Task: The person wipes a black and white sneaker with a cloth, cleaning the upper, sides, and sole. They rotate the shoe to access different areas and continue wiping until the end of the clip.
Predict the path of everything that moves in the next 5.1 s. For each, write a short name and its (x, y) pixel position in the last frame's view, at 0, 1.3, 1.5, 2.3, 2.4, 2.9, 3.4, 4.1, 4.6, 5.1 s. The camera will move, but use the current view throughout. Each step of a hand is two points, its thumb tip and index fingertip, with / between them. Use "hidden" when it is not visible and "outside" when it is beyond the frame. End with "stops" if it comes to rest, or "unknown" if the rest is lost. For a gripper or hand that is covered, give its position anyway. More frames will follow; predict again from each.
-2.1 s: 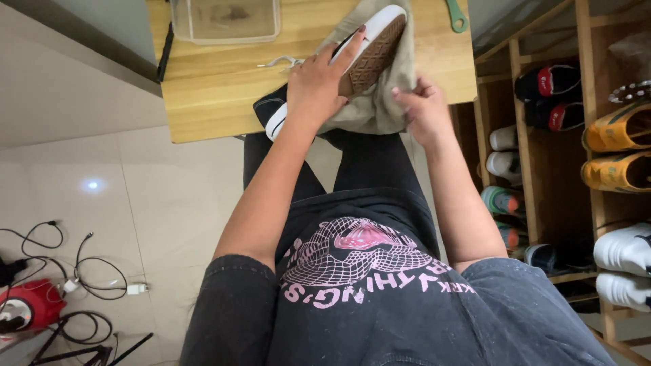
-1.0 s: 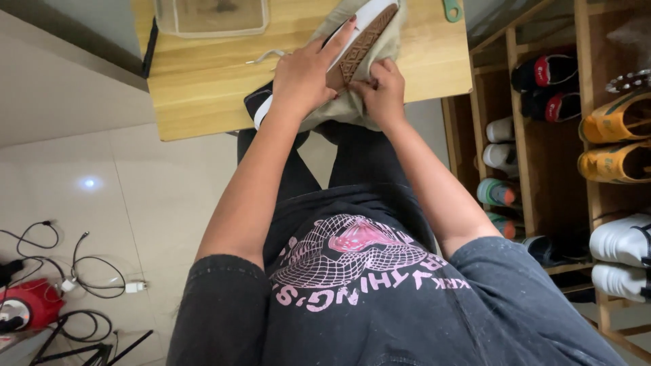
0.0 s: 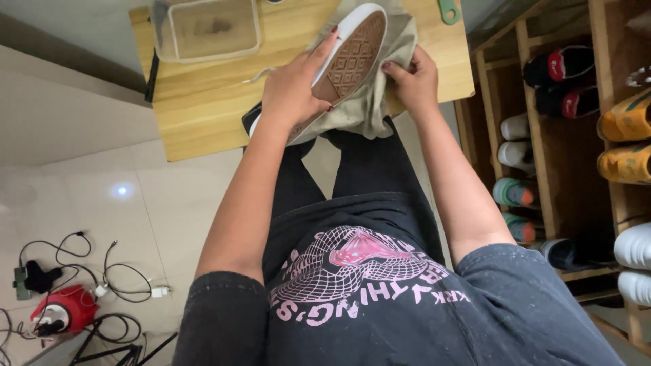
beige-grey cloth: (374, 85) (382, 76) (378, 96) (384, 75) (379, 75) (379, 70) (381, 71) (384, 68) (382, 66) (378, 77)
right hand: (383, 64)/(388, 54) (368, 145)/(381, 124) (369, 146)/(368, 144) (375, 112)/(374, 108) (369, 107)/(370, 96) (372, 105)/(374, 92) (373, 104)/(375, 83) (369, 103)/(367, 86) (370, 99)/(368, 73) (383, 99)/(388, 93)

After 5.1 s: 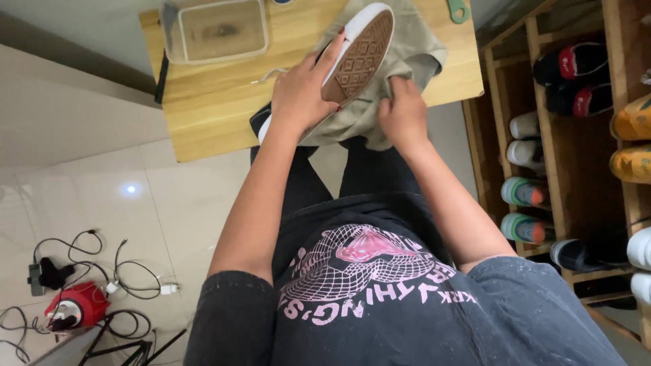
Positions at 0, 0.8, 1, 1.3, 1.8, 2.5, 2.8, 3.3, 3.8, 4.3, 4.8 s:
beige-grey cloth: (384, 77) (392, 69) (391, 73) (385, 82) (381, 87) (374, 88) (371, 90) (374, 87) (379, 83) (373, 88) (374, 88)
right hand: (389, 100)/(394, 94) (380, 95)/(387, 72) (385, 84)/(399, 68) (374, 91)/(380, 73) (392, 80)/(382, 76) (382, 75)/(380, 70) (376, 73)/(372, 69) (382, 73)/(376, 70) (394, 74)/(392, 71) (381, 70)/(379, 69) (380, 69)/(385, 71)

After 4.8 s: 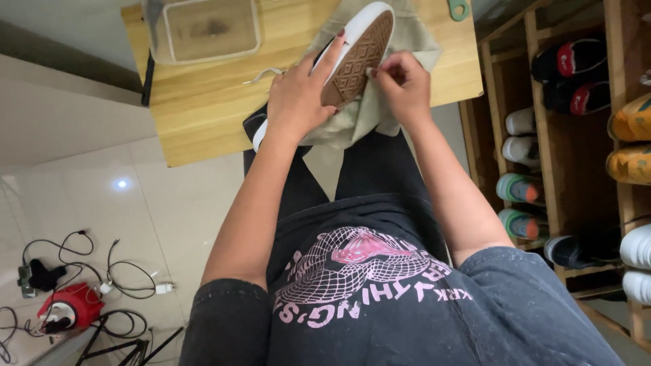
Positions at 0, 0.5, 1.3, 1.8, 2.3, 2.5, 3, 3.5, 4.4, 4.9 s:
beige-grey cloth: (373, 89) (375, 89) (376, 90) (372, 97) (388, 87) (385, 88) (384, 86) (377, 79) (380, 102) (392, 92)
left hand: (336, 109)/(340, 37) (338, 109)/(339, 34) (339, 111)/(340, 36) (338, 112)/(341, 37) (339, 109)/(339, 34) (338, 109)/(339, 37) (326, 91)/(344, 44) (320, 87)/(340, 44) (322, 91)/(338, 44) (323, 96)/(339, 45)
right hand: (379, 68)/(385, 71) (386, 65)/(390, 69) (381, 64)/(391, 61) (376, 72)/(381, 74) (430, 118)/(443, 109) (376, 139)/(384, 117) (357, 118)/(358, 119) (352, 100)/(344, 86) (391, 162)/(387, 162) (365, 126)/(359, 123)

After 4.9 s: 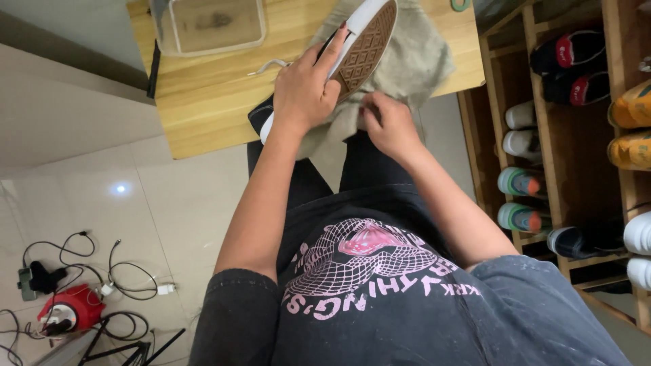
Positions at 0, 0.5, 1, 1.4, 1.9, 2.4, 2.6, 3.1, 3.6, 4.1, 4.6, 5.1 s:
beige-grey cloth: (397, 73) (400, 65) (395, 62) (398, 64) (403, 53) (399, 54) (399, 53) (397, 52) (400, 49) (402, 49) (405, 47) (403, 53)
left hand: (328, 80)/(344, 27) (330, 79)/(344, 29) (337, 83)/(347, 32) stops
right hand: (369, 111)/(363, 108) (350, 97)/(366, 84) (386, 64)/(390, 50) (380, 98)/(375, 97) (385, 69)/(377, 74) (397, 78)/(386, 63) (392, 74)/(385, 61) (392, 68)/(385, 54) (389, 69)/(380, 55) (391, 77)/(376, 65) (389, 75)/(379, 60) (391, 82)/(376, 71)

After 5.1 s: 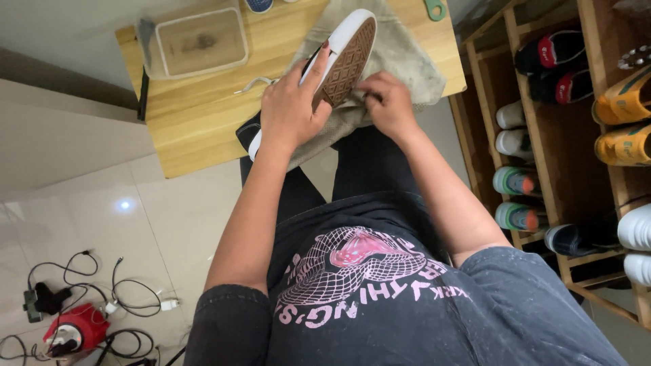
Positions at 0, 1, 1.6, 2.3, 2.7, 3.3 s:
black and white sneaker: (315, 80) (316, 79) (304, 95) (321, 89) stops
beige-grey cloth: (382, 67) (382, 76) (375, 83) (369, 85) (357, 94) (354, 100)
left hand: (324, 100)/(325, 48) (318, 92)/(325, 45) (249, 57)/(279, 52) (291, 114)/(290, 121) (281, 113)/(285, 121) (277, 118)/(280, 120)
right hand: (374, 95)/(359, 85) (359, 107)/(346, 101) (356, 106)/(341, 103) (360, 105)/(347, 94) (340, 121)/(326, 119) (313, 151)/(294, 152)

